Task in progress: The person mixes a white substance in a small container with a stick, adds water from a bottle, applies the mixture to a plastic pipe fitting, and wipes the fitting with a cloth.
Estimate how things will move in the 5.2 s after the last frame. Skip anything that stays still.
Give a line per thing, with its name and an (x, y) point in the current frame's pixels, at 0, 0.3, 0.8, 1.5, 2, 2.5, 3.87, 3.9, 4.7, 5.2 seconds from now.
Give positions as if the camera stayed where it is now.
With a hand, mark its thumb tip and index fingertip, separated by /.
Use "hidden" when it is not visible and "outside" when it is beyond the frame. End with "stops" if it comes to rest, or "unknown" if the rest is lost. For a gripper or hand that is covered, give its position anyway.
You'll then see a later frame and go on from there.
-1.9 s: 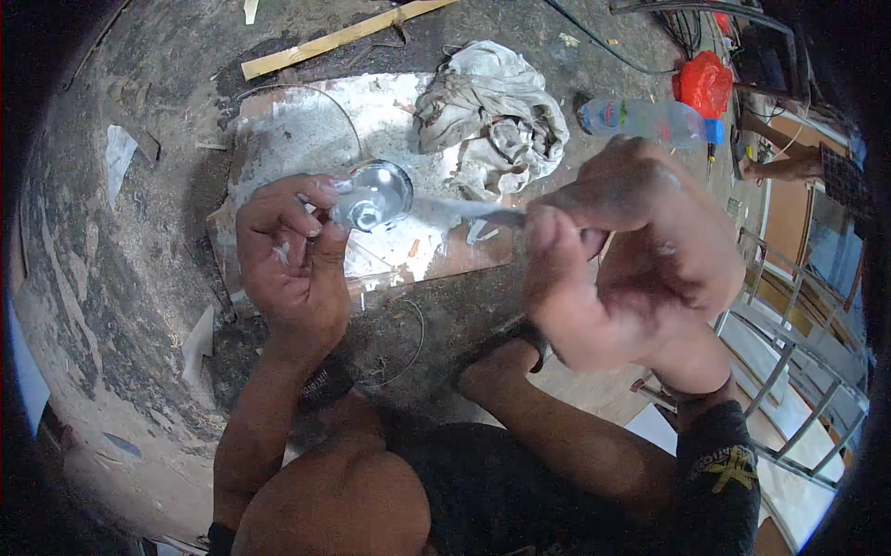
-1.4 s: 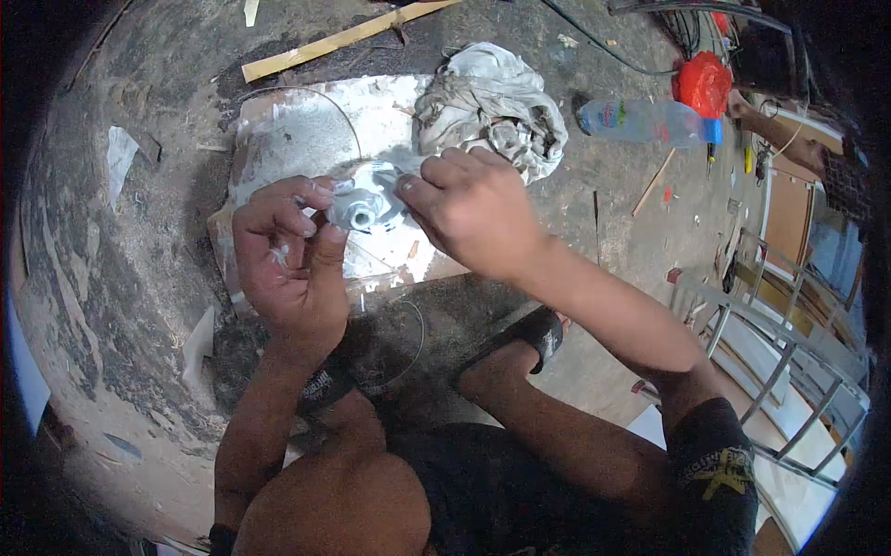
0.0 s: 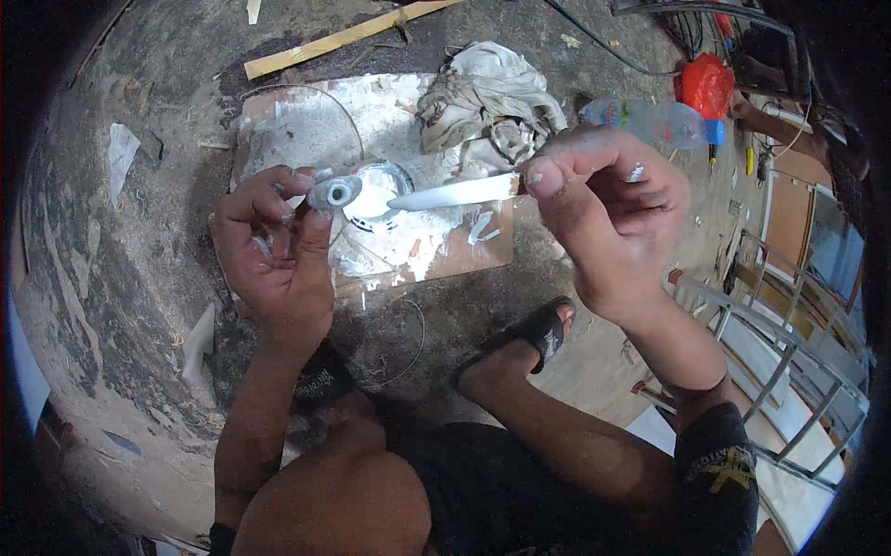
gray plastic pipe fitting: (334, 192) (327, 185) (339, 188) (358, 203) stops
white-coated flat mixing stick: (466, 192) (466, 186) (466, 193) (453, 210) (450, 217) (450, 216) (449, 229) (447, 230) (437, 228) (433, 224)
left hand: (317, 211)/(282, 202) (313, 207)/(274, 196) (326, 211)/(290, 198) (342, 221)/(307, 207) (346, 224)/(310, 209) stops
right hand: (534, 174)/(542, 179) (543, 171)/(545, 178) (545, 181)/(553, 191) (538, 202)/(545, 207) (538, 209)/(547, 214) (536, 208)/(548, 214) (540, 244)/(543, 226) (538, 244)/(541, 226) (522, 238)/(518, 223) (516, 236)/(516, 221)

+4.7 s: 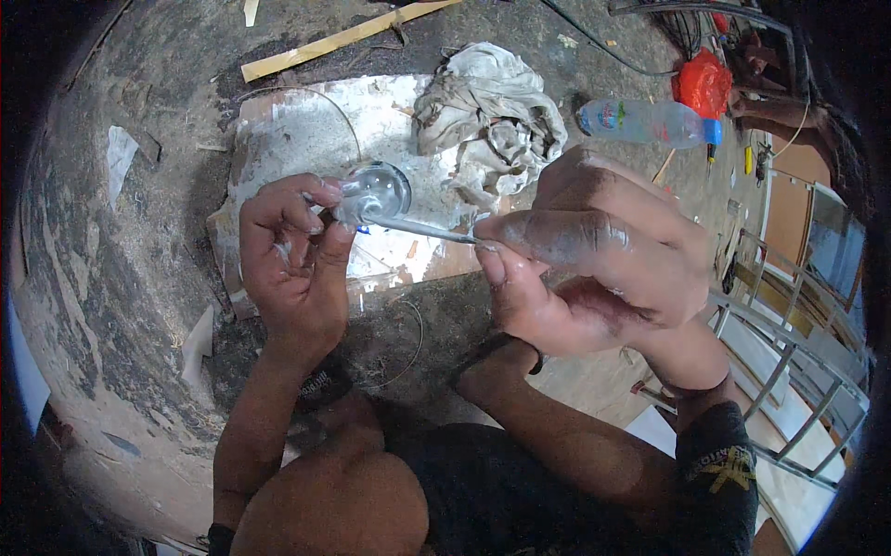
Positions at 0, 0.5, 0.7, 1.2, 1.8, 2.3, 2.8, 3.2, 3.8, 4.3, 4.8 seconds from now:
gray plastic pipe fitting: (361, 206) (360, 207) (360, 207) (368, 217) (356, 210) (335, 201) (307, 198) (302, 205) (320, 204) (306, 202) (306, 190)
white-coated flat mixing stick: (432, 231) (428, 226) (428, 228) (414, 230) (449, 215) (424, 192) (396, 175) (365, 190) (354, 205) (395, 185) (401, 192)
left hand: (347, 223)/(313, 213) (348, 223)/(310, 213) (345, 224)/(311, 214) (352, 229)/(324, 220) (341, 222)/(302, 193) (327, 221)/(279, 196) (312, 218)/(259, 199) (307, 223)/(254, 205) (327, 222)/(266, 204) (301, 215)/(252, 201) (300, 209)/(252, 190)
right hand: (517, 240)/(511, 225) (510, 238)/(510, 223) (509, 237)/(509, 219) (483, 247)/(481, 237) (529, 226)/(534, 218) (477, 209)/(468, 209) (433, 203)/(414, 209) (411, 221)/(389, 226) (400, 255)/(387, 255) (441, 211)/(434, 205) (454, 223)/(438, 208)

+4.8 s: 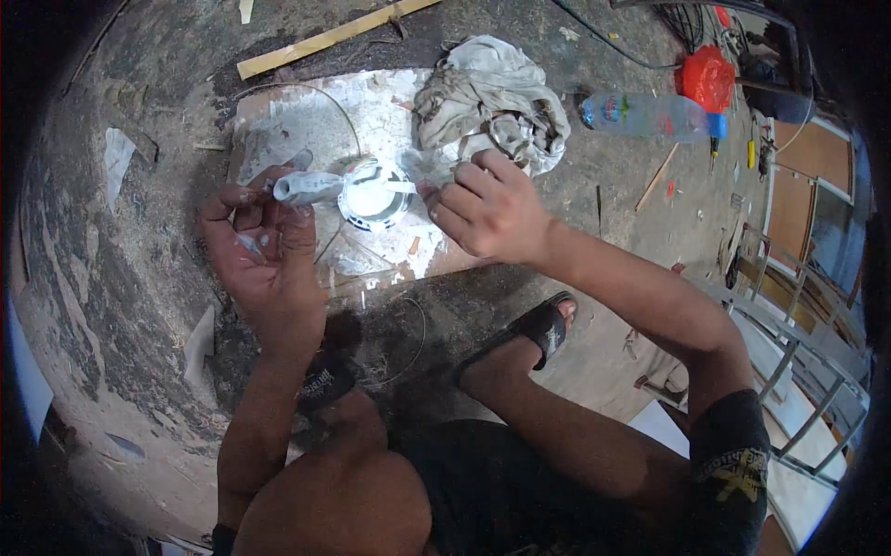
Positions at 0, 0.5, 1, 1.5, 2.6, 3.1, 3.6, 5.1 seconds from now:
gray plastic pipe fitting: (306, 186) (310, 187) (333, 214) (338, 212) (351, 201) stops
white-coated flat mixing stick: (404, 188) (447, 197) (362, 169) (368, 181) (434, 213) stops
left hand: (300, 206)/(251, 188) (303, 208)/(259, 193) (319, 224)/(270, 209) (324, 219)/(270, 207) (338, 214)/(290, 194) stops
right hand: (458, 218)/(441, 204) (511, 212)/(500, 197) (401, 195)/(398, 182) (391, 199)/(395, 189) (525, 202)/(538, 196) (520, 200)/(532, 200) (527, 203)/(539, 203) (521, 208)/(536, 203)

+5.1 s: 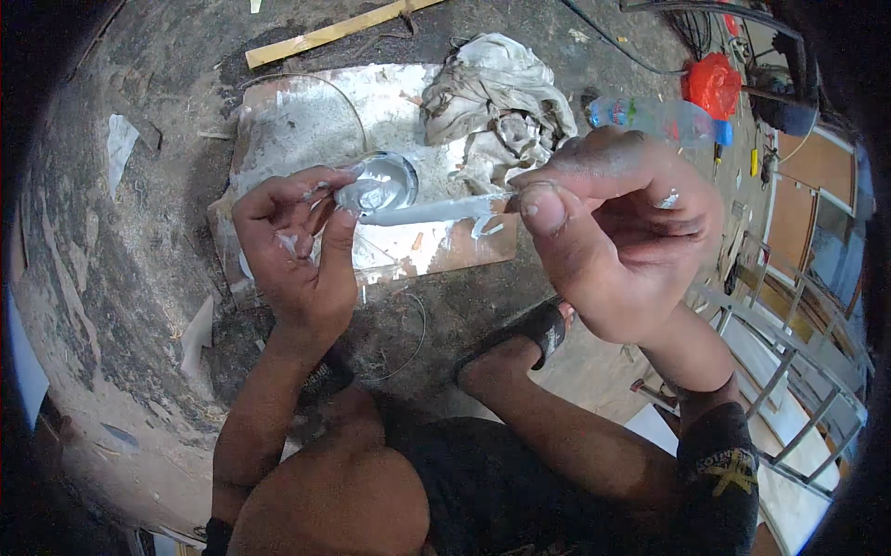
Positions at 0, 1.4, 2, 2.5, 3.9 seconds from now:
gray plastic pipe fitting: (362, 197) (349, 187) (345, 193) (337, 205) (338, 205)
white-coated flat mixing stick: (448, 210) (420, 188) (413, 173) (417, 205) (436, 149)
left hand: (348, 209)/(298, 185) (329, 202)/(308, 187) (344, 204)/(317, 191) (334, 203)/(307, 203) (329, 213)/(284, 211)
right hand: (532, 204)/(547, 199) (468, 199)/(475, 200) (460, 187)/(454, 191) (474, 211)/(476, 196) (471, 179)/(475, 180)

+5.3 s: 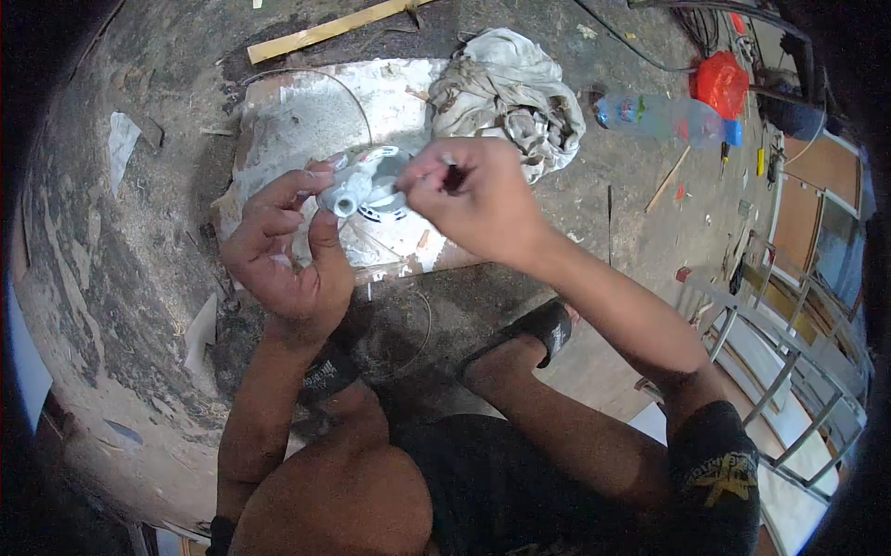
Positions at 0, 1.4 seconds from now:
gray plastic pipe fitting: (348, 195) (372, 192)
white-coated flat mixing stick: (393, 186) (450, 204)
left hand: (337, 210)/(293, 213) (359, 207)/(321, 196)
right hand: (420, 189)/(415, 190) (526, 198)/(539, 199)

